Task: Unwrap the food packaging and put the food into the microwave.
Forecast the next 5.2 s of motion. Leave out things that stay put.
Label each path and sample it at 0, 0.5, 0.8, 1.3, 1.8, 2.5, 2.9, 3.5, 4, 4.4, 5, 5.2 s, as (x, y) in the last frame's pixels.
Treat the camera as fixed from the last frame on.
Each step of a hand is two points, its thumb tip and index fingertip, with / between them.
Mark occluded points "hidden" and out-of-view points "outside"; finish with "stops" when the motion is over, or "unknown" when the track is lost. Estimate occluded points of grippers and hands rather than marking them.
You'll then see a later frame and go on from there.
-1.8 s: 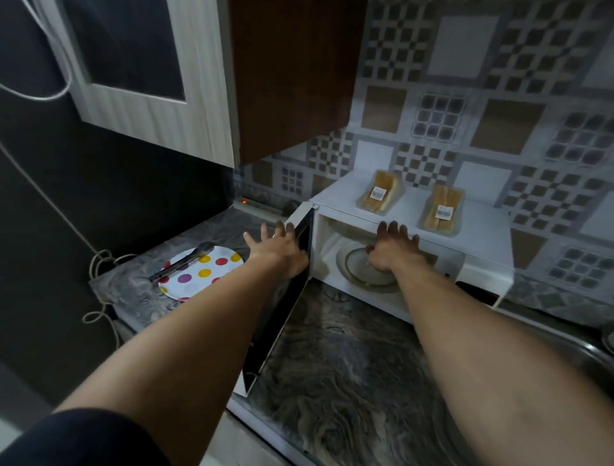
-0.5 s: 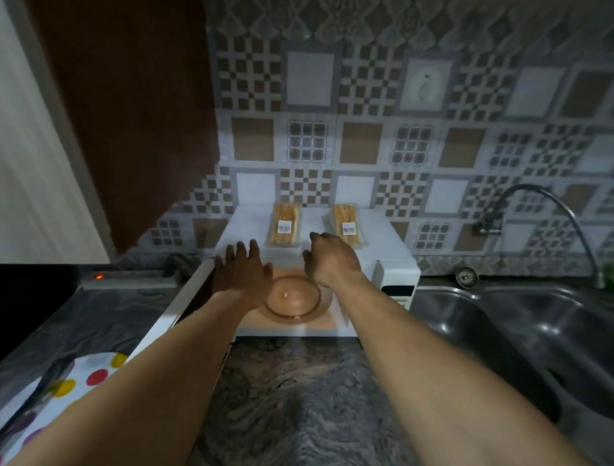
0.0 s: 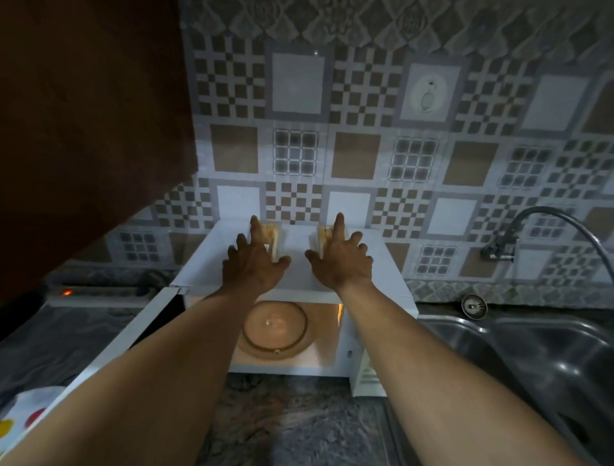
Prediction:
clear plastic sandwich box: (326, 238) (327, 241) (328, 251) (328, 322) (319, 420) (323, 444) (323, 446) (325, 457) outside stops
clear plastic sandwich box: (269, 240) (268, 242) (266, 251) (249, 321) (242, 414) (238, 442) (238, 443) (230, 457) stops
sandwich: (326, 238) (327, 241) (328, 251) (329, 323) (321, 423) (322, 450) (322, 451) (323, 464) outside outside outside outside
sandwich: (269, 240) (268, 242) (266, 251) (249, 321) (242, 415) (239, 443) (237, 444) (230, 458) stops
left hand: (290, 258)/(252, 215) (286, 265)/(248, 219) (284, 278)/(242, 225) (271, 372)/(209, 297) (262, 460)/(210, 391) outside/(213, 424) outside/(213, 425) outside/(265, 454) outside outside outside/(296, 457) outside/(309, 457)
right hand: (308, 251)/(344, 215) (310, 262)/(341, 226) (309, 279)/(341, 235) (301, 360)/(347, 301) (293, 457)/(339, 396) outside/(337, 420) outside/(337, 420) outside/(331, 446) outside outside outside outside/(329, 448)

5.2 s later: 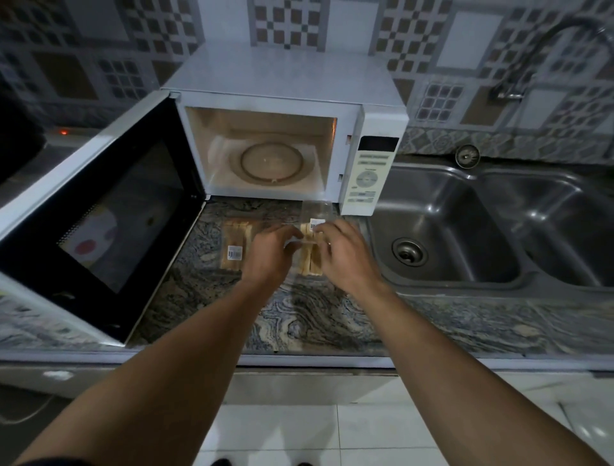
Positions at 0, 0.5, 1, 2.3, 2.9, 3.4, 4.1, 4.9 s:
clear plastic sandwich box: (314, 240) (313, 236) (312, 236) (316, 253) (315, 247) stops
sandwich: (312, 250) (312, 246) (311, 243) (352, 204) (320, 176) (298, 158) (288, 153) (289, 157)
left hand: (297, 243)/(300, 236) (304, 205)/(301, 203) (299, 202)/(303, 198) (288, 273)/(305, 257) (285, 240)/(290, 228) (290, 228)/(285, 211) stops
right hand: (323, 241)/(316, 227) (305, 246)/(320, 244) (303, 241)/(322, 242) (342, 205)/(361, 203) (309, 176)/(329, 173) (288, 157)/(304, 150) (276, 153)/(296, 146) (294, 162)/(303, 152)

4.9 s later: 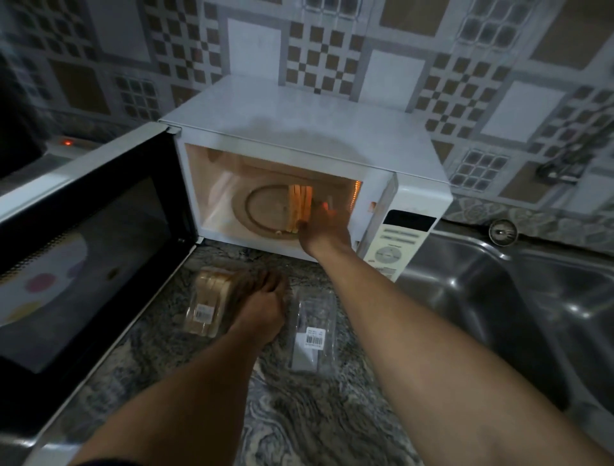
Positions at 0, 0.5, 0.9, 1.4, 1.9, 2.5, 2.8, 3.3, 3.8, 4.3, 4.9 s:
clear plastic sandwich box: (210, 303) (210, 303) (221, 290) (225, 298) (230, 301) (232, 303) (231, 302) (230, 294) (229, 292) stops
sandwich: (210, 303) (210, 303) (219, 291) (219, 300) (221, 306) (217, 310) (213, 310) (205, 313) (205, 313) (223, 302) (222, 300)
left hand: (284, 294)/(284, 272) (256, 319)/(268, 311) (221, 334)/(222, 303) (188, 322)/(201, 308) (201, 327)/(210, 311) (208, 345)/(210, 315) (206, 348)/(204, 311) (199, 343)/(212, 315) (191, 284)/(207, 267) (212, 258)/(217, 247) (206, 256)/(213, 245)
right hand: (304, 221)/(316, 208) (301, 251)/(302, 245) (248, 284)/(260, 267) (220, 341)/(220, 317) (213, 364)/(219, 335) (222, 348)/(219, 337) (223, 345)/(219, 333) (213, 324)/(218, 314) (231, 289)/(230, 272) (231, 293)/(237, 295) (235, 292)/(249, 282)

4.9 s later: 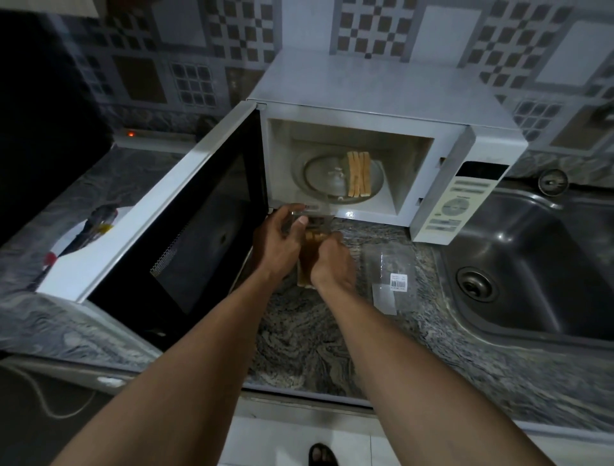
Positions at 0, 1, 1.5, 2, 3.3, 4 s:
clear plastic sandwich box: (311, 248) (313, 254) (319, 262) (319, 262) (319, 262) (318, 270)
sandwich: (310, 258) (359, 241) (359, 212) (340, 183) (325, 170) (331, 171)
left hand: (302, 216)/(306, 208) (300, 254)/(303, 258) (286, 267)/(288, 266) (299, 237)/(299, 238) (298, 241)/(296, 238) (300, 270)/(301, 266)
right hand: (323, 249)/(331, 240) (359, 226)/(389, 218) (352, 195)/(378, 190) (338, 169)/(357, 160) (334, 160)/(341, 153) (325, 264)/(333, 259)

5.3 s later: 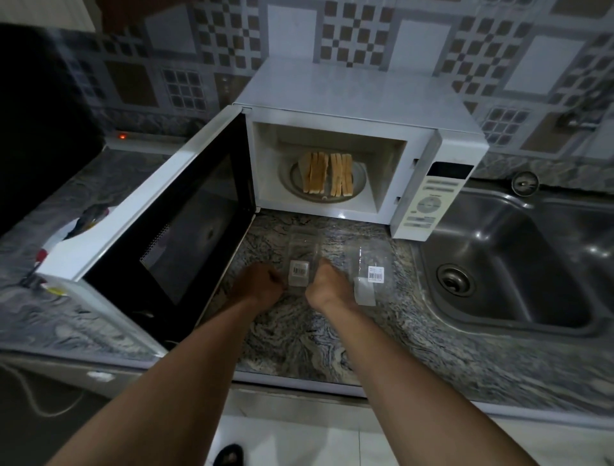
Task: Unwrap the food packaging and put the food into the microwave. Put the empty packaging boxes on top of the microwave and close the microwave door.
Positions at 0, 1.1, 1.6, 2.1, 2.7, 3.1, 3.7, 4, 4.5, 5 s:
clear plastic sandwich box: (371, 272) (372, 276) (371, 277) (374, 274) (371, 269) (368, 265) (427, 193) (434, 120) (392, 64) (383, 60)
clear plastic sandwich box: (301, 261) (306, 262) (306, 262) (307, 252) (305, 259) (307, 256) (329, 162) (323, 94) (321, 58) (325, 63)
left hand: (282, 277)/(280, 280) (357, 293)/(358, 266) (355, 295)/(346, 275) (333, 275)/(323, 266) (327, 273)/(303, 233) (330, 271)/(300, 227) (359, 194)/(323, 111) (350, 133)/(311, 30) (344, 80)/(318, 11) (347, 81)/(324, 25)
right hand: (317, 286)/(315, 267) (373, 295)/(393, 247) (383, 306)/(381, 286) (376, 284)/(399, 254) (347, 287)/(379, 242) (346, 289)/(383, 238) (390, 226)/(458, 153) (403, 156)/(477, 81) (369, 86)/(422, 28) (360, 81)/(408, 34)

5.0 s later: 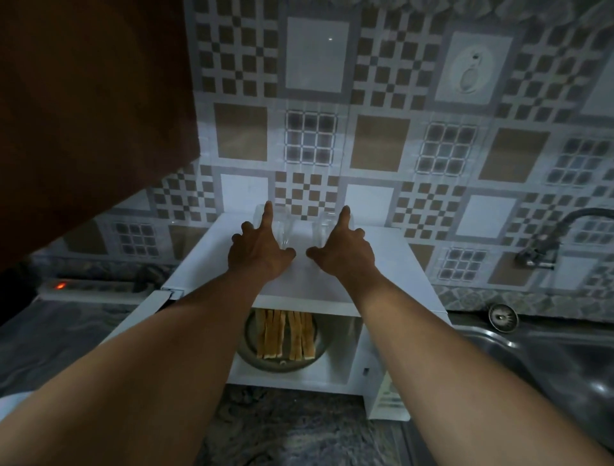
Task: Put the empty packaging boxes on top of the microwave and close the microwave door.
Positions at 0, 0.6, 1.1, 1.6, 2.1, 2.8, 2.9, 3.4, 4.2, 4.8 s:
microwave door: (149, 309) (149, 309) (149, 309) (177, 388) (201, 378) (264, 392) (273, 388) (285, 349) (276, 334) (276, 330)
clear plastic sandwich box: (329, 229) (335, 239) stops
left hand: (294, 249)/(267, 200) (289, 241)/(257, 193) (222, 276)/(204, 222) (64, 388)/(89, 348) outside/(35, 419) outside/(144, 411) outside/(167, 394) (261, 413)/(253, 333) (297, 320)/(281, 276) (297, 312)/(278, 282)
right hand: (307, 250)/(350, 206) (315, 238)/(357, 200) (280, 278)/(326, 233) (140, 407)/(217, 338) outside/(93, 460) outside outside (334, 419)/(340, 357) (334, 326)/(350, 283) (335, 320)/(345, 287)

